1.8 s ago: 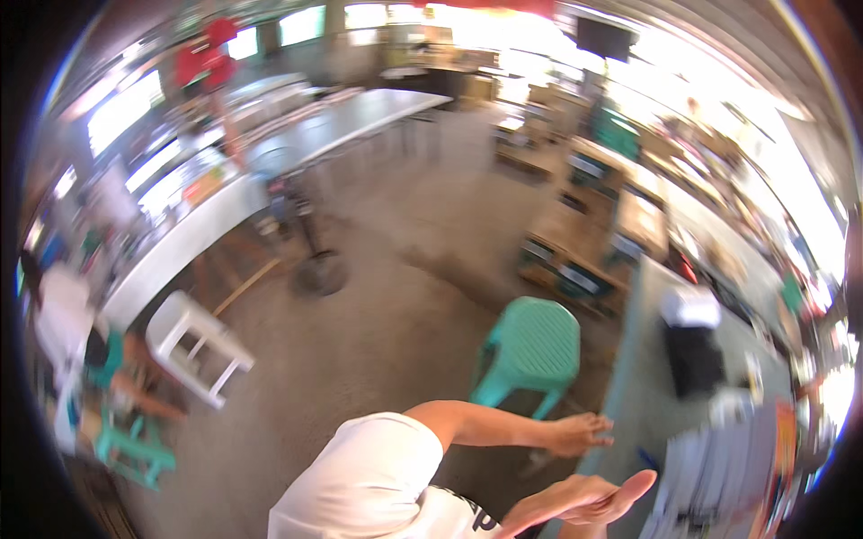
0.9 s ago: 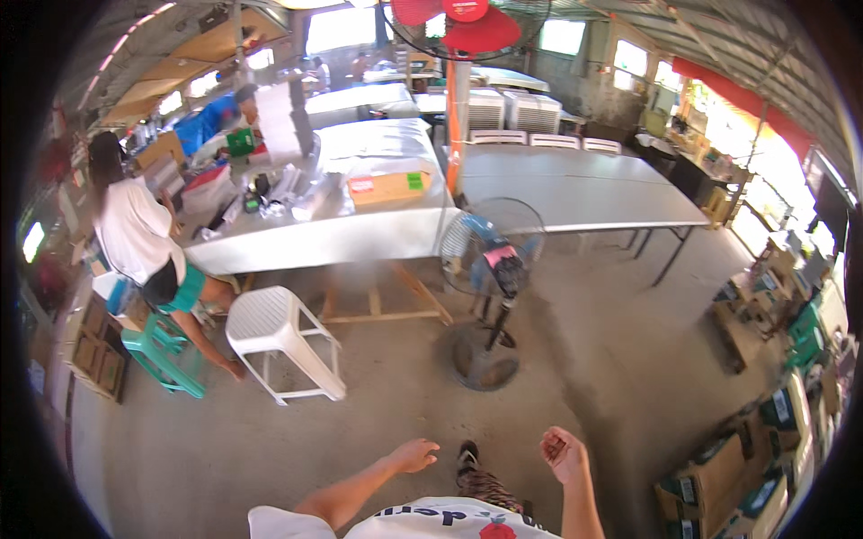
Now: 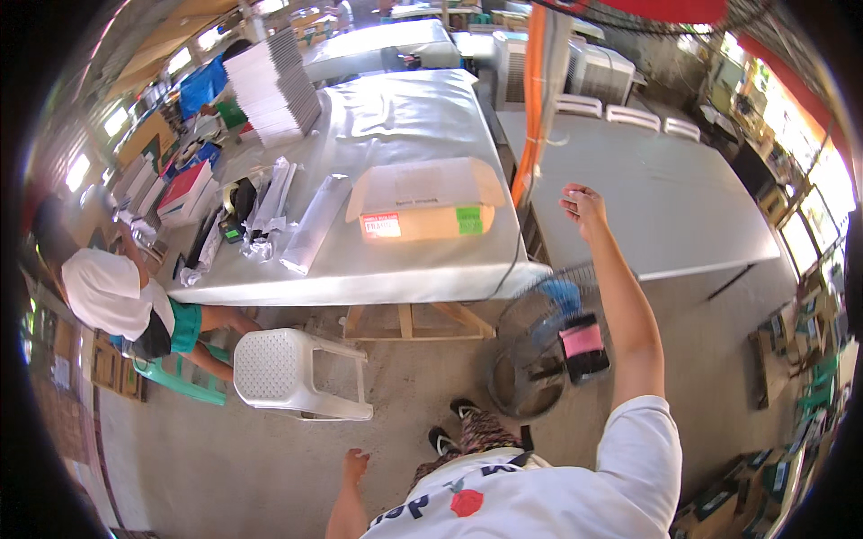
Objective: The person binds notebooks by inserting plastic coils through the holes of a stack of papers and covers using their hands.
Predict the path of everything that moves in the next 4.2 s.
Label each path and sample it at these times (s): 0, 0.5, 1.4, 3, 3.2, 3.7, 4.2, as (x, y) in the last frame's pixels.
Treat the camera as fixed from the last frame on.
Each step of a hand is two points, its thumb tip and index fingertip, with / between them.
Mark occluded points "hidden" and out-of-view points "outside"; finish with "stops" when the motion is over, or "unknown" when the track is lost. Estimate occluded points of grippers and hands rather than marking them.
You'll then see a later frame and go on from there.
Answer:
left hand: (364, 458)/(354, 451) (366, 482)/(362, 479) (317, 501)/(309, 495) unknown
right hand: (566, 189)/(563, 183) (540, 166)/(535, 164) (330, 360)/(323, 339) unknown

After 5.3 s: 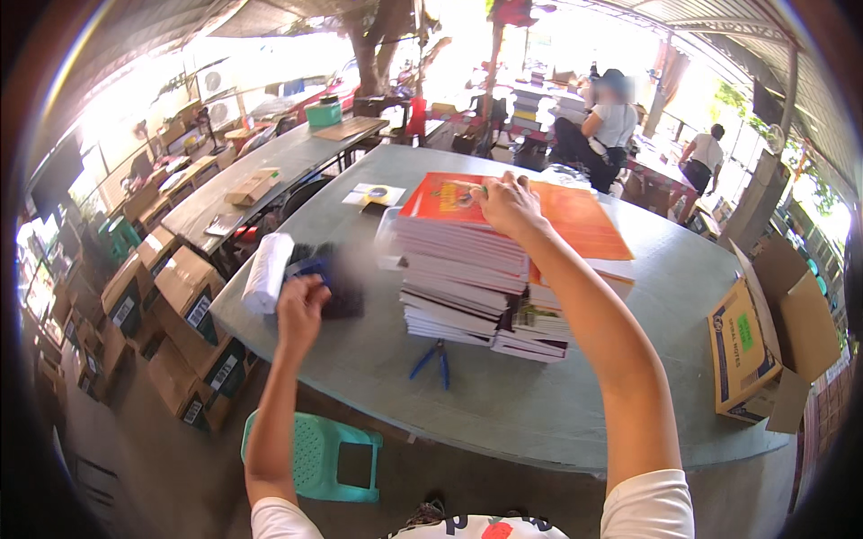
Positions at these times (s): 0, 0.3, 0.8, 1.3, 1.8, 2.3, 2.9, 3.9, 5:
green plastic stool: (313, 455) (313, 455) (299, 455) (314, 464) (372, 488) (446, 505) (427, 487) stops
green-handled scissors: (476, 189) (476, 213) stops
blue-handled cutting pliers: (310, 275) (363, 345) stops
clear plastic box of colorful packs: (513, 223) (513, 223) (513, 223) (513, 223) (513, 223) (513, 223) hidden hidden (587, 393)
left hand: (320, 289)/(317, 282) (366, 360)/(359, 346) (317, 462)/(332, 464) (321, 477)/(335, 474) (388, 499)/(395, 494) (419, 454)/(415, 453) (462, 445)/(425, 479) (482, 431)/(449, 460) (369, 395)/(360, 393)
right hand: (472, 194)/(486, 185) (454, 215)/(461, 186) (501, 432)/(511, 406) (488, 437)/(497, 407) (594, 372)/(603, 355) (567, 349)/(579, 330) (516, 255)/(516, 241) (575, 267)/(575, 264) (602, 401)/(603, 388)

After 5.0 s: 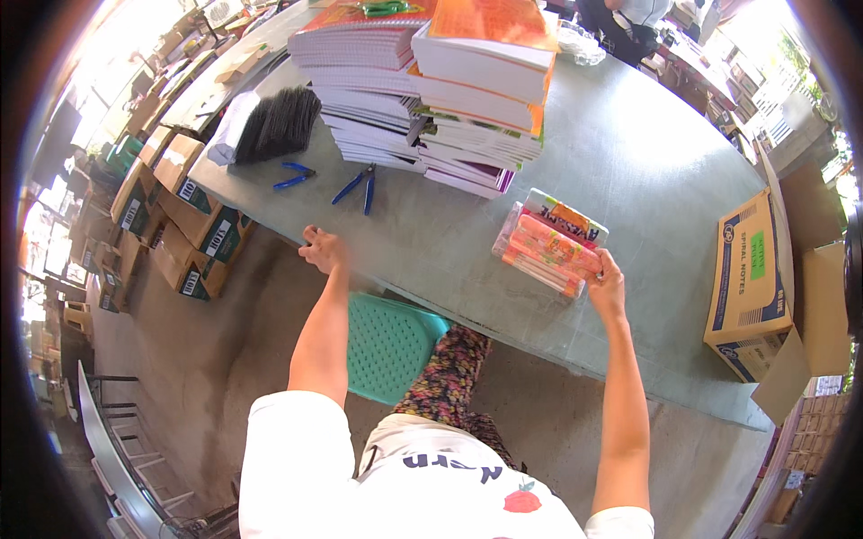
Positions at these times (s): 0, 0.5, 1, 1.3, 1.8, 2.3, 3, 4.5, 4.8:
clear plastic box of colorful packs: (550, 245) (561, 242) (554, 237) (547, 251) (427, 217) (397, 194) (350, 176) stops
small batch of orange unbound notebooks: (488, 24) (488, 24) (488, 24) (488, 24) (488, 24) (488, 24) (525, 35) (502, 22) (505, 23)
left hand: (316, 231)/(309, 231) (315, 237)/(307, 232) (302, 208)/(298, 206) (368, 228)/(371, 213) (328, 220)/(336, 207) (313, 143)/(314, 131) (479, 71)/(509, 49) (356, 167)/(361, 161) (348, 163)/(353, 156)
right hand: (584, 274)/(588, 255) (582, 277)/(588, 254) (592, 291)/(599, 285) (585, 314)/(593, 306) (487, 276)/(497, 269) (435, 226)/(433, 214) (531, 134)/(564, 100) (498, 79)/(476, 53) (534, 41)/(521, 17)

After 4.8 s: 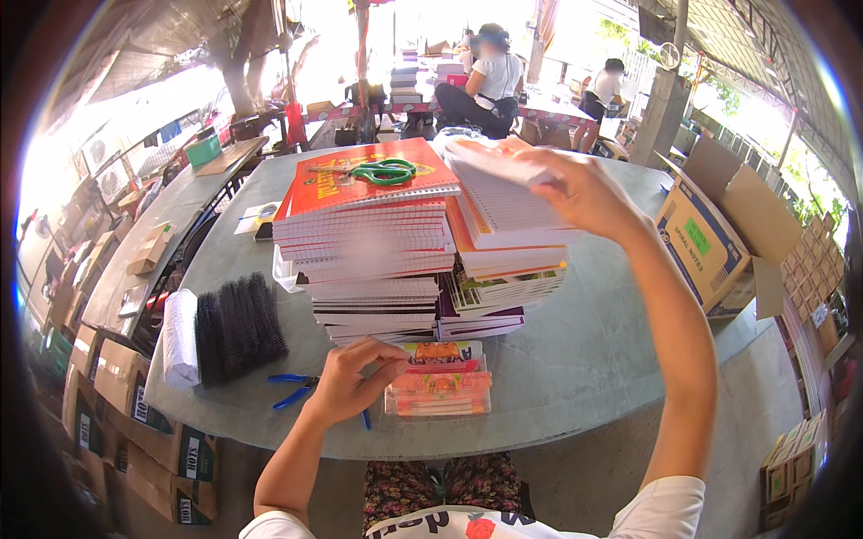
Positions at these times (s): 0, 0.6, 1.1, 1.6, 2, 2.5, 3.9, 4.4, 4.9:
small batch of orange unbound notebooks: (502, 175) (510, 173) (490, 167) (525, 185) (637, 215) (458, 391) (441, 350) (465, 353) (452, 358)
left hand: (397, 367)/(398, 358) (477, 361)/(479, 351) (360, 167)/(353, 164) (371, 179)/(363, 174) (515, 267)/(481, 196) (403, 423)/(402, 399) (404, 364)/(394, 337) (285, 316)/(275, 327) (257, 306)/(243, 320)
right hand: (542, 190)/(523, 167) (502, 208)/(487, 195) (507, 218)/(492, 202) (518, 241)/(509, 214) (708, 259)/(713, 228) (523, 407)/(532, 350) (476, 366)/(480, 356) (487, 378)/(495, 359) (427, 364)/(428, 332)

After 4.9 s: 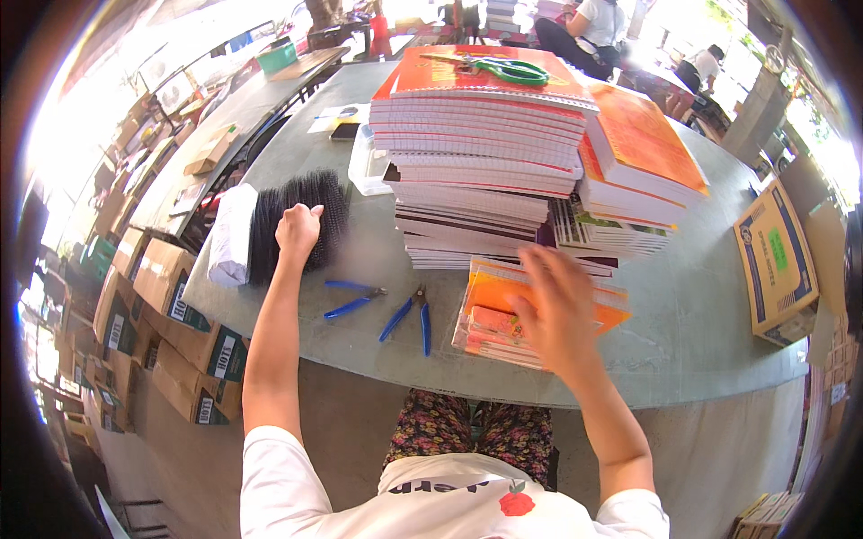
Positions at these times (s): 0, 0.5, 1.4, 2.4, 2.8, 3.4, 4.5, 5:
black plastic coil: hidden (368, 199) hidden hidden (396, 267) (388, 285) stops
pile of black plastic coils: (297, 226) (297, 226) (297, 226) (297, 226) (297, 226) (293, 232) (275, 242) (275, 242)
left hand: (322, 206)/(303, 221) (404, 229)/(393, 218) (347, 200)/(344, 199) (305, 215)/(307, 219) (388, 329)/(403, 319) (361, 232)/(340, 198) (332, 192)/(334, 184) (381, 227)/(371, 222)
right hand: (515, 298)/(527, 262) (487, 330)/(483, 308) (475, 294)/(487, 290) (481, 298)/(487, 286) (478, 300)/(486, 291) (485, 302)/(490, 291) (486, 298)/(490, 288) (483, 293)/(489, 287)

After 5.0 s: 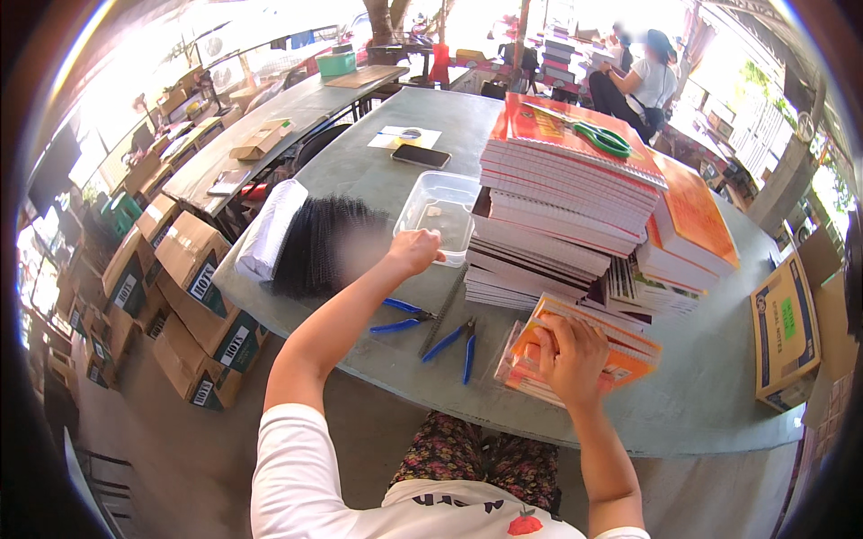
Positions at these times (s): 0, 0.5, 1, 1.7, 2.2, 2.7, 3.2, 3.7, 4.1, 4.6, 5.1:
black plastic coil: hidden (462, 322) (488, 327) (482, 327) (482, 335) (473, 328) (473, 320) (465, 317) hidden hidden hidden
small black pouch: hidden hidden hidden hidden hidden hidden hidden hidden hidden (525, 203) (530, 174)
left hand: (439, 253)/(429, 246) (467, 333)/(469, 317) (506, 338)/(508, 327) (495, 330)/(502, 320) (422, 286)/(429, 279) (412, 191)/(409, 187) (356, 212)/(352, 206) (310, 262)/(309, 258) (354, 249)/(351, 241) (485, 193)/(487, 183) (522, 177)/(522, 172)
right hand: (541, 331)/(548, 326) (532, 344)/(534, 335) (536, 340)/(533, 321) (530, 347)/(535, 333) (531, 341)/(538, 328) (535, 349)/(535, 336) (543, 340)/(544, 322) (555, 335)/(555, 325) (566, 328)/(568, 340) (581, 335)/(574, 361) (579, 337)/(579, 360)

